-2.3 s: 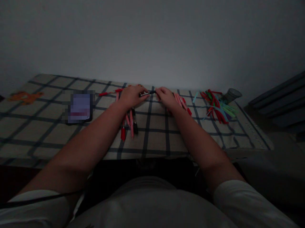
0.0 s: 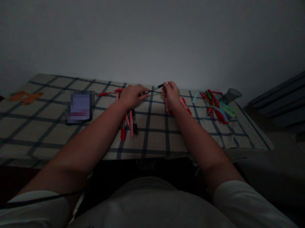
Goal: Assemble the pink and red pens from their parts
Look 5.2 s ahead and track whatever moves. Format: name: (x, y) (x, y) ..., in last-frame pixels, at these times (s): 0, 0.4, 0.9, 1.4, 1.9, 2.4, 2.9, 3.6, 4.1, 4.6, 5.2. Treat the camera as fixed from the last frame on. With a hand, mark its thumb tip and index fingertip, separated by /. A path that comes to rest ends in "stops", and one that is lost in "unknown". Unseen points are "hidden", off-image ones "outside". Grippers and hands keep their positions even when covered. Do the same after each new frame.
black pen grip section: (161, 85) (164, 85) (167, 85) (160, 90) (161, 97) (161, 98) stops
thin black ink refill: (151, 91) (150, 91) (150, 91) (148, 87) (148, 89) (148, 90) (149, 93) (148, 91) (147, 91) (147, 91) (148, 85)
left hand: (147, 95)/(149, 91) (146, 95)/(147, 92) (146, 95)/(147, 92) (145, 92)/(145, 89) (145, 93)/(145, 90) (145, 94)/(145, 91) (146, 96)/(146, 93) (145, 95)/(144, 92) (144, 95)/(143, 92) (144, 95)/(144, 92) (145, 89)/(146, 87)
right hand: (161, 78)/(163, 86) (166, 77)/(165, 86) (165, 75)/(165, 85) (157, 91)/(160, 92) (159, 99)/(159, 96) (161, 100)/(159, 95) (159, 94)/(155, 89) (161, 91)/(159, 91) (160, 100)/(159, 100) (161, 100)/(159, 100) (155, 86)/(153, 88)

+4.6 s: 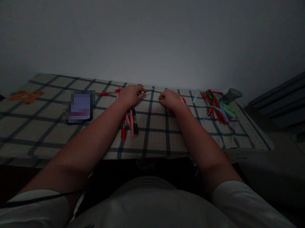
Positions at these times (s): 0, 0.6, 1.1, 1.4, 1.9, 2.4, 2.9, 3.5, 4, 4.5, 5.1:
thin black ink refill: (147, 91) (149, 84) (150, 92) (153, 90) (153, 89) (163, 83) (159, 89) (158, 96) (158, 98) (158, 99) (158, 101)
left hand: (145, 94)/(144, 92) (146, 89)/(146, 86) (148, 94)/(150, 91) (148, 94)/(150, 91) (148, 94)/(149, 91) (149, 96)/(150, 93) (148, 96)/(150, 92) (149, 96)/(151, 91) (149, 96)/(151, 91) (148, 96)/(151, 91) (149, 97)/(150, 95)
right hand: (162, 100)/(159, 100) (155, 86)/(153, 88) (150, 89)/(151, 92) (153, 86)/(154, 90) (150, 88)/(153, 93) (160, 79)/(161, 86) (157, 89)/(157, 90) (159, 98)/(157, 95) (158, 100)/(156, 96) (160, 101)/(156, 97) (158, 98)/(157, 95)

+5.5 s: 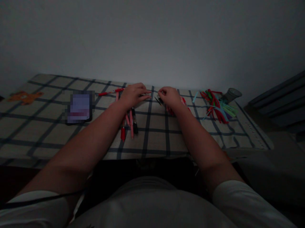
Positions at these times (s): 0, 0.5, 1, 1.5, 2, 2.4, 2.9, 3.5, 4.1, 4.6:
right hand: (159, 93)/(157, 93) (153, 96)/(151, 93) (148, 99)/(149, 98) (151, 98)/(149, 97) (153, 98)/(150, 94) (152, 97)/(150, 94) (154, 97)/(150, 95) (159, 94)/(155, 93) (159, 98)/(158, 100) (158, 101)/(159, 102)

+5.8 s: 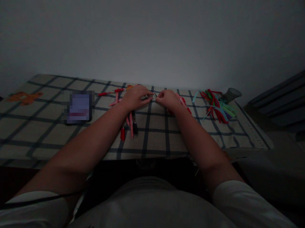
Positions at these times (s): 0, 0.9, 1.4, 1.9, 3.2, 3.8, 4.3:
thin black ink refill: (157, 97) (160, 87) (163, 84) (164, 84) (156, 87) (151, 91) (150, 92)
right hand: (158, 99)/(157, 100) (160, 90)/(157, 87) (158, 79)/(159, 85) (158, 76)/(162, 85) (152, 85)/(155, 87) (151, 91)/(154, 90) (149, 90)/(153, 92)

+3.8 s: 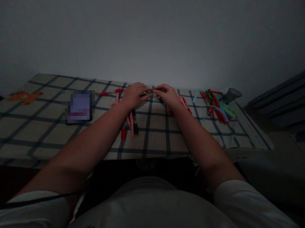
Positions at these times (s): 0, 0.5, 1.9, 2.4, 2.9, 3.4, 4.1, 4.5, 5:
left hand: (150, 94)/(151, 92) (150, 94)/(150, 93) (149, 94)/(149, 91) (147, 92)/(147, 90) (148, 92)/(147, 90) (147, 93)/(148, 90) (147, 92)/(149, 89) (146, 92)/(151, 88) (144, 92)/(149, 89)
right hand: (151, 91)/(155, 90) (149, 90)/(153, 92) (153, 86)/(155, 88) (160, 96)/(157, 95) (161, 101)/(157, 98) (161, 100)/(158, 100) (161, 94)/(158, 93) (162, 90)/(158, 88) (160, 89)/(156, 90)

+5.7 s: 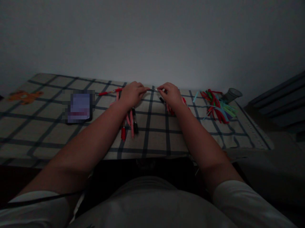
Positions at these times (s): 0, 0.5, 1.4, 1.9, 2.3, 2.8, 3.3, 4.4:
right hand: (160, 90)/(156, 91) (159, 91)/(155, 91) (159, 92)/(155, 92) (159, 91)/(155, 92) (157, 92)/(154, 93) (156, 94)/(153, 94) (158, 92)/(153, 88) (161, 96)/(157, 96)

